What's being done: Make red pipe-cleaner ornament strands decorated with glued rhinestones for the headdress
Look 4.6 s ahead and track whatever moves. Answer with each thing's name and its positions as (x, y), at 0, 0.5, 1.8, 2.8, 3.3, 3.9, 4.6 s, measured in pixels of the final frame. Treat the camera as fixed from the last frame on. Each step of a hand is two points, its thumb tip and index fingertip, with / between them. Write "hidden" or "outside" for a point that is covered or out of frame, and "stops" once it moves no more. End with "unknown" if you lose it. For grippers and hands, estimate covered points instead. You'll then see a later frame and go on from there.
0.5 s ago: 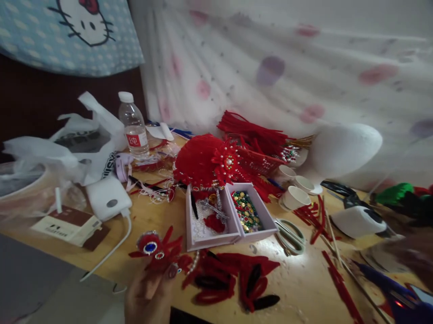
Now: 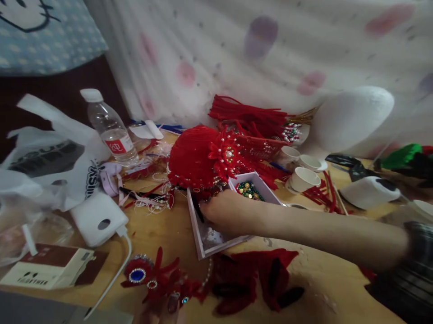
right hand: (213, 217)/(211, 218) (219, 201)/(221, 203) outside outside outside (431, 302)/outside outside/(365, 315)

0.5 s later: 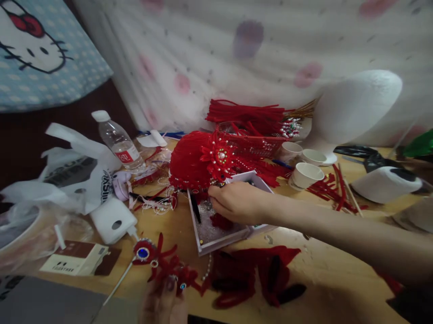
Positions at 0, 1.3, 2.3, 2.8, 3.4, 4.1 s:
red pipe-cleaner ornament strand with rhinestones: hidden outside outside outside (312, 315) outside
right hand: (214, 200)/(216, 202) outside (368, 322)/outside (357, 318)/(358, 321) (420, 293)/(417, 321) (373, 314)/(349, 304)

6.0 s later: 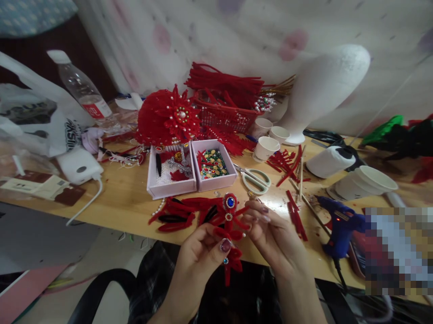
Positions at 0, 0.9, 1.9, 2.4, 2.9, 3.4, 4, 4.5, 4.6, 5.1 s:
red pipe-cleaner ornament strand with rhinestones: (229, 233) (223, 229) (209, 218) (235, 226) (233, 225) (175, 213) (194, 222) (196, 221) (197, 221) (207, 224)
left hand: (233, 236)/(229, 236) (227, 234)/(225, 228) (208, 221)/(207, 219) (243, 228)/(241, 227) (238, 227)/(234, 230) (178, 217)/(174, 213) (195, 227)/(190, 220) (198, 225)/(188, 220) (200, 225)/(190, 220) (211, 229)/(203, 224)
right hand: (255, 206)/(261, 211) (238, 232)/(235, 234) (273, 205)/(278, 201) (243, 218)/(238, 215) (254, 210)/(251, 206) (318, 189)/(319, 187) (291, 192)/(285, 186) (284, 206)/(284, 182) (286, 206)/(283, 187) (292, 202)/(282, 221)

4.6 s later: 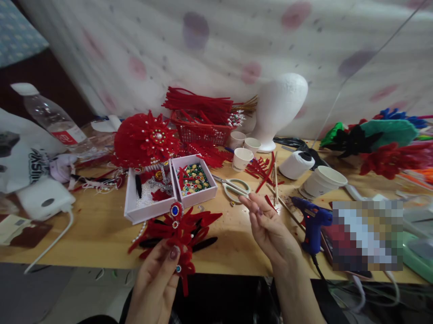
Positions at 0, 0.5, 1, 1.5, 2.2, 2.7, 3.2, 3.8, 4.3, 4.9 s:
red pipe-cleaner ornament strand with rhinestones: (178, 240) (188, 242) (189, 243) (196, 243) (197, 245) (194, 243) (187, 243) (183, 241) (189, 244) (190, 245)
left hand: (179, 244)/(172, 240) (191, 246)/(185, 242) (193, 245)/(187, 244) (199, 248)/(196, 242) (200, 247)/(201, 240) (197, 247)/(198, 243) (184, 248)/(183, 242) (186, 246)/(179, 238) (192, 249)/(185, 244) (194, 250)/(184, 242)
right hand: (256, 212)/(253, 194) (261, 207)/(257, 227) (244, 209)/(251, 197) (223, 236)/(216, 229) (215, 236)/(213, 246) (221, 233)/(211, 239) (231, 224)/(230, 227) (267, 220)/(269, 242) (268, 231)/(264, 230) (270, 233)/(269, 237)

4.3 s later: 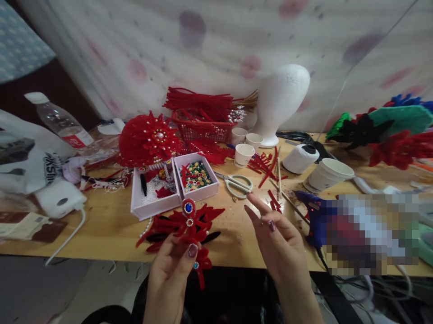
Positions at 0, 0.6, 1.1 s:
right hand: (268, 222)/(263, 222) (269, 224)/(269, 229) (254, 224)/(260, 203)

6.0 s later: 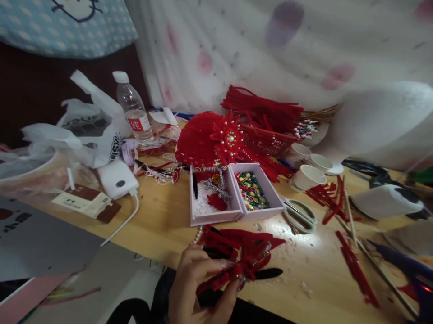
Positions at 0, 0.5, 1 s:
red pipe-cleaner ornament strand with rhinestones: (237, 270) (221, 254) (206, 240)

